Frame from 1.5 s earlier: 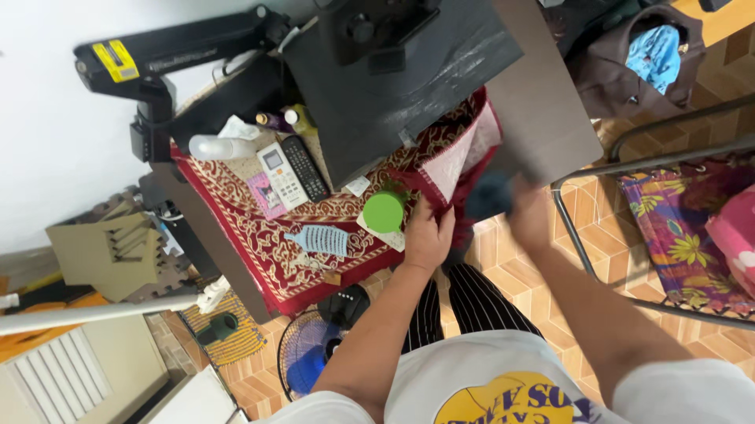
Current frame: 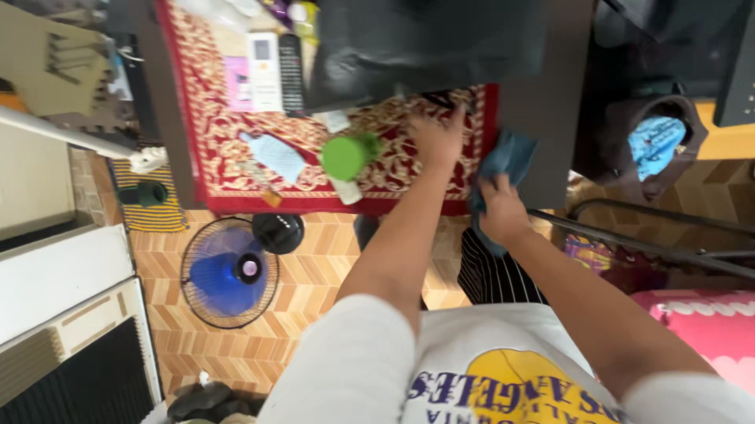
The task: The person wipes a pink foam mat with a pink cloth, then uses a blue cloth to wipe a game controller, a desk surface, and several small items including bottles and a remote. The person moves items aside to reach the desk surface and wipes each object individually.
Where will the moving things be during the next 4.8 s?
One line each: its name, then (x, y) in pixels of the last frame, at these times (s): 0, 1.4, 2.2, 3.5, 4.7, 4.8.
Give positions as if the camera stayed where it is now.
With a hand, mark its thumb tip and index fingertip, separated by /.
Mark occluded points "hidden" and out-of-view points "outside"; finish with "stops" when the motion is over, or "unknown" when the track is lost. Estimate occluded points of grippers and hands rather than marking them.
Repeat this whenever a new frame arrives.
blue cloth: (503, 171) (517, 282) (562, 57) hidden (382, 297) (377, 291)
red patterned mat: (336, 147) (373, 139) stops
blue-bladed electric fan: (234, 270) (234, 270) (234, 270) (234, 270) (206, 279) (193, 273)
left hand: (460, 112)/(409, 115) (486, 283)/(487, 264) (481, 305)/(466, 292) (340, 342)/(322, 332) (230, 278)/(208, 264) (219, 274)/(196, 258)
right hand: (491, 209)/(486, 174) (492, 261)/(484, 256) (540, 33)/(564, 14) unknown

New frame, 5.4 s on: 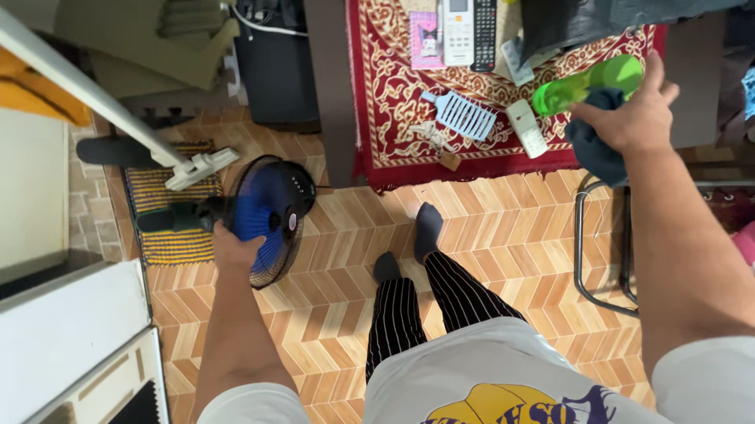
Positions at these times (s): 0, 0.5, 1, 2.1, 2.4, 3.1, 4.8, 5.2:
blue cloth: (597, 141) (575, 137) (569, 201) (605, 184) (570, 179) (624, 186) (688, 144) (557, 185)
blue-bladed electric fan: (262, 220) (254, 218) (263, 193) stops
green water bottle: (587, 86) (574, 88) (542, 133) (501, 136) (551, 122) (589, 85) (689, 74) (689, 74)
left hand: (264, 237)/(217, 218) (262, 238)/(202, 224) (463, 179)/(429, 111) (559, 165)/(555, 101) (636, 137)/(619, 93) (738, 60)/(706, 20) (448, 56)/outside (431, 8)/outside
right hand: (579, 115)/(652, 61) (566, 105)/(613, 64) (541, 168)/(576, 111) (627, 161)/(634, 137) (622, 146)/(595, 124) (628, 147)/(609, 126) (691, 137)/(746, 119) (560, 174)/(603, 159)

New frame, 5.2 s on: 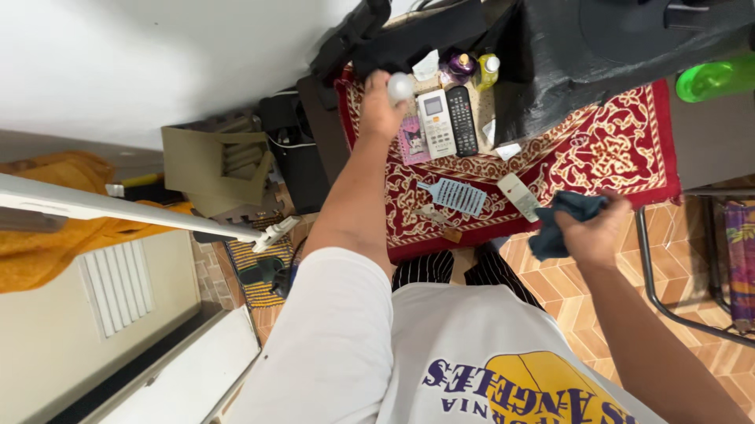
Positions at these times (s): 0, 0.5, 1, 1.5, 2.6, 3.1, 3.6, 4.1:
blue cloth: (560, 221) (511, 159) (469, 197) (517, 124) (578, 205) (649, 213) (720, 213) (714, 145)
translucent white bottle: (400, 88) (410, 165) (412, 176) hidden (678, 162) outside outside outside
left hand: (404, 101)/(388, 74) (412, 134)/(383, 112) (400, 188)/(396, 156) (492, 160)/(486, 136) (632, 168)/(598, 133) (684, 160)/(663, 120) (667, 204)/(700, 143) (564, 209)/(559, 171)
right hand: (560, 211)/(603, 190) (531, 151)/(540, 141) (481, 196)/(484, 181) (497, 157)/(538, 124) (588, 185)/(570, 175) (676, 203)/(665, 188) (726, 184)/outside (734, 120)/outside

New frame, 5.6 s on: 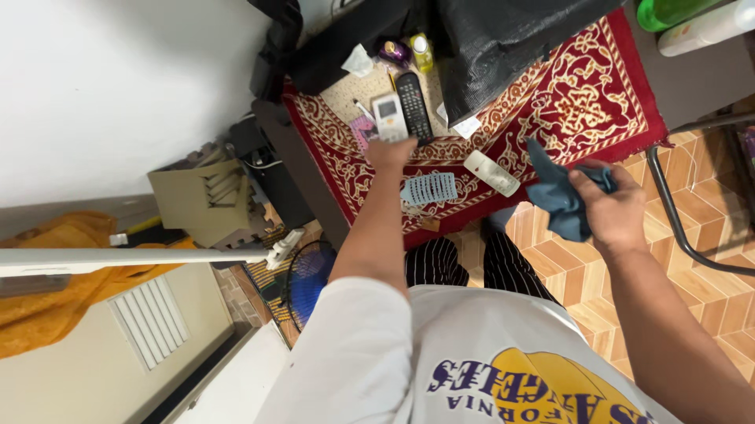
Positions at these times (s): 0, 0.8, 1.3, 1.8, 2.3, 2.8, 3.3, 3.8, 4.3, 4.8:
blue cloth: (562, 194) (508, 103) (583, 97) (648, 100) (580, 180) (589, 196) (641, 141) (659, 133) (675, 167) (537, 215)
white remote with display: (389, 120) (491, 163) (558, 155) (615, 130) (640, 76) (669, 144) (744, 70) (738, 33) (671, 85) (671, 85)
left hand: (415, 142)/(385, 139) (514, 188)/(492, 132) (549, 183)/(541, 122) (578, 170)/(563, 102) (607, 123)/(569, 43) (583, 198)/(581, 122) (514, 201)/(495, 164) (496, 196)/(480, 173) (444, 140)/(408, 123) (425, 151)/(415, 147)
right hand: (573, 173)/(581, 165) (516, 100)/(537, 69) (585, 87)/(587, 81) (696, 55)/(645, 45) (630, 130)/(574, 116) (608, 155)/(591, 144) (674, 101)/(665, 101) (665, 82)/(691, 96) (656, 131)/(687, 140) (535, 191)/(540, 188)

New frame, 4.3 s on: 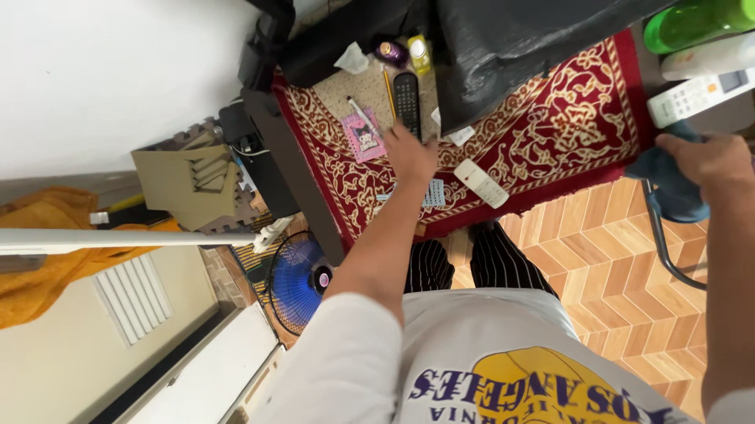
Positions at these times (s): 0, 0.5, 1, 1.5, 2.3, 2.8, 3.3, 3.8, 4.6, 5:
blue cloth: (672, 179) (519, 227) (477, 187) (509, 212) (527, 217) (541, 211) (540, 236) (515, 259) (596, 185) (609, 167)
black remote: (407, 104) (393, 119) (452, 251) (466, 255) (495, 264) (516, 268) (522, 239) (524, 237) (679, 131) (696, 93)
left hand: (434, 139)/(398, 120) (414, 150)/(405, 144) (465, 196)/(478, 202) (488, 200)/(500, 191) (507, 199)/(515, 191) (526, 216)/(528, 210) (520, 198)/(491, 220) (544, 200)/(499, 211) (507, 177)/(545, 156) (498, 178)/(539, 160)
right hand: (656, 140)/(688, 150) (518, 203)/(525, 199) (499, 176)/(502, 167) (538, 211)/(536, 197) (571, 216)/(565, 214) (608, 202)/(579, 198) (544, 230)/(564, 210) (520, 240)/(519, 223) (656, 169)/(638, 162) (653, 129)/(645, 136)

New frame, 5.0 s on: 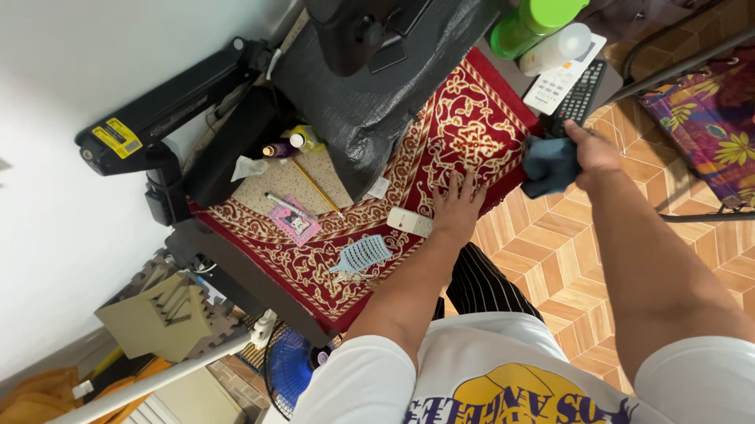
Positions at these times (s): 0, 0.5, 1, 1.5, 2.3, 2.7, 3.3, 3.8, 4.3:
blue cloth: (550, 165) (559, 154) (555, 155) (542, 200) (451, 240) (426, 265) (441, 249) (422, 268) (415, 235)
black remote: (578, 97) (580, 91) (569, 98) (558, 120) stops
small yellow bottle with white cap: (304, 139) (304, 139) (304, 139) (304, 139) (339, 187) (402, 308) (410, 292) (417, 299) (423, 315)
left hand: (454, 213)/(484, 183) (456, 217)/(484, 186) (461, 215)/(484, 187) (372, 199)/(340, 182) (339, 205)/(328, 191) (413, 316)/(406, 296) (438, 306)/(409, 268) (443, 302)/(426, 273) (446, 324)/(418, 287)
right hand: (570, 121)/(567, 127) (558, 129)/(602, 99) (551, 127)/(601, 89) (539, 182)/(565, 168) (460, 240)/(462, 213) (420, 236)/(404, 235) (442, 227)/(438, 219) (428, 247)/(425, 244) (425, 244)/(411, 242)

